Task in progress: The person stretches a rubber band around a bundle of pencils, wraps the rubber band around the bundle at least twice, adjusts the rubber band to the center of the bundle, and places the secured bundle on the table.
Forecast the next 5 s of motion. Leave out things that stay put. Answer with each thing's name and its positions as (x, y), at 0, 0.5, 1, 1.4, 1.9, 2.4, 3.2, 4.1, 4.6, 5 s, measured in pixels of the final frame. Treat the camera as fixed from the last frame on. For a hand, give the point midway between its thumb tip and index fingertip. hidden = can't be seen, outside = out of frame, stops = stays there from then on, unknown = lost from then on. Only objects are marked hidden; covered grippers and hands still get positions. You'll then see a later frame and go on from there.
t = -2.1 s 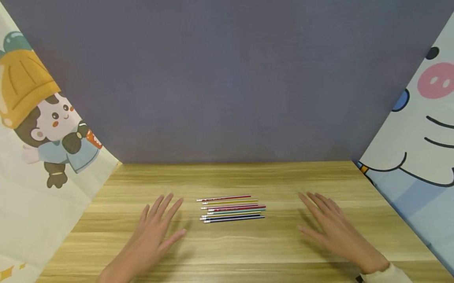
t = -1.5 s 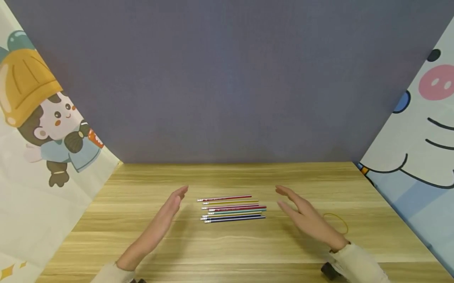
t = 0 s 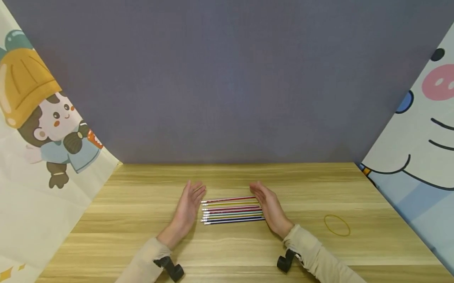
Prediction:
left hand: (195, 184) (197, 189) (195, 189) (198, 189) (200, 190) (200, 193) (218, 202) (226, 219) stops
right hand: (258, 184) (260, 190) (267, 185) (265, 185) (264, 187) (265, 187) (248, 209) (249, 218) stops

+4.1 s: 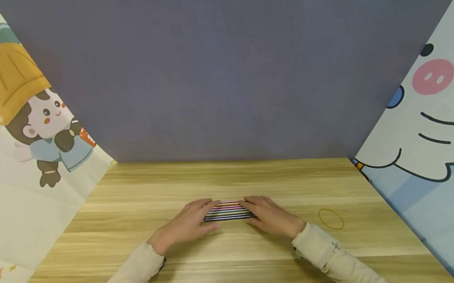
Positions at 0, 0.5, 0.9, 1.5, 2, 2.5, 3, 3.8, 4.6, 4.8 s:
bundle of colorful striped pencils: (229, 211) (228, 213) (229, 214) (229, 216) (229, 218) (230, 218) (232, 228) (240, 216) (245, 221) (244, 222)
left hand: (221, 215) (223, 217) (223, 218) (222, 220) (223, 225) (222, 227) (232, 237) (242, 231) (254, 230) (256, 232)
right hand: (245, 214) (243, 215) (243, 214) (247, 221) (248, 223) (247, 224) (252, 225) (255, 190) (256, 182) (254, 183)

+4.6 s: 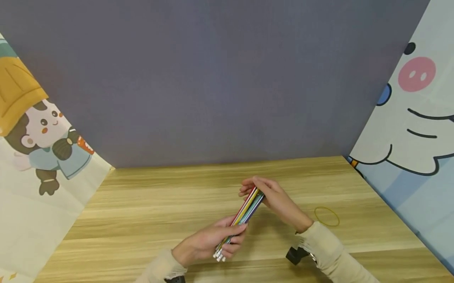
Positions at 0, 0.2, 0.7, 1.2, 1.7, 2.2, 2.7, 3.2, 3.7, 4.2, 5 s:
bundle of colorful striped pencils: (240, 221) (239, 222) (236, 218) (239, 220) (237, 222) (237, 221) (236, 217) (236, 217) (237, 220) (237, 219) (227, 226)
left hand: (248, 229) (250, 231) (246, 223) (248, 230) (246, 230) (248, 228) (246, 223) (246, 226) (248, 230) (249, 228) (241, 222)
right hand: (250, 183) (248, 183) (248, 185) (245, 186) (244, 183) (244, 184) (248, 185) (249, 181) (244, 186) (245, 188) (300, 192)

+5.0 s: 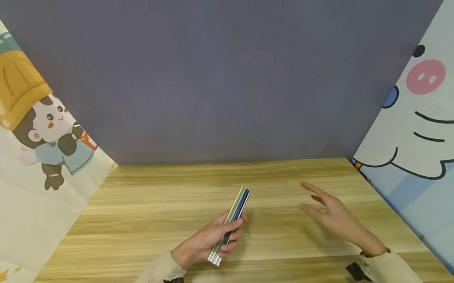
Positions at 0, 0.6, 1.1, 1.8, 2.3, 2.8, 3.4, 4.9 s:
yellow rubber band: (331, 217) (331, 217) (329, 217) (334, 214) (329, 201) (327, 213) (314, 211) (264, 199)
left hand: (245, 222) (245, 219) (245, 218) (244, 218) (245, 220) (245, 220) (245, 221) (251, 234)
right hand: (304, 193) (342, 214) (347, 223) (347, 213) (339, 196) (329, 211) (315, 211) (259, 203)

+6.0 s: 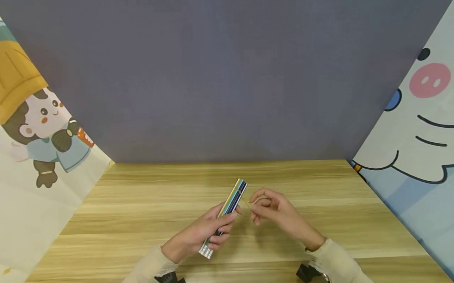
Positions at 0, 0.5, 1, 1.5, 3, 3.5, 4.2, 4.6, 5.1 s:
bundle of colorful striped pencils: (223, 218) (228, 223) (236, 234) (238, 239) (233, 243) (221, 226) (224, 220) stops
yellow rubber band: (248, 201) (253, 203) (257, 215) (263, 223) (262, 227) (247, 211) (253, 199) stops
left hand: (241, 217) (244, 220) (252, 235) (256, 243) (247, 251) (232, 229) (240, 227) stops
right hand: (255, 208) (259, 204) (259, 230) (265, 235) (259, 230) (251, 220) (263, 217) (263, 209) (260, 206)

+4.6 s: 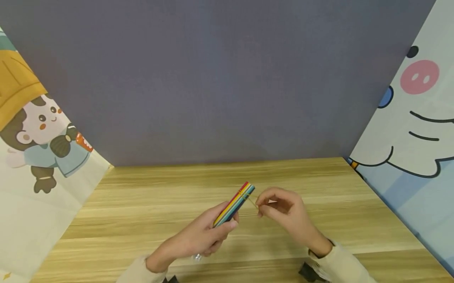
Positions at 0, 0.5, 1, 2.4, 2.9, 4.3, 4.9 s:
bundle of colorful striped pencils: (223, 219) (225, 220) (228, 228) (214, 224) (220, 223) (231, 199) (237, 202)
yellow rubber band: (250, 200) (251, 199) (256, 215) (239, 211) (251, 212) (252, 199) (254, 202)
left hand: (239, 226) (239, 226) (244, 235) (223, 229) (231, 231) (203, 182) (207, 185)
right hand: (260, 207) (258, 205) (257, 228) (251, 211) (255, 209) (262, 201) (260, 202)

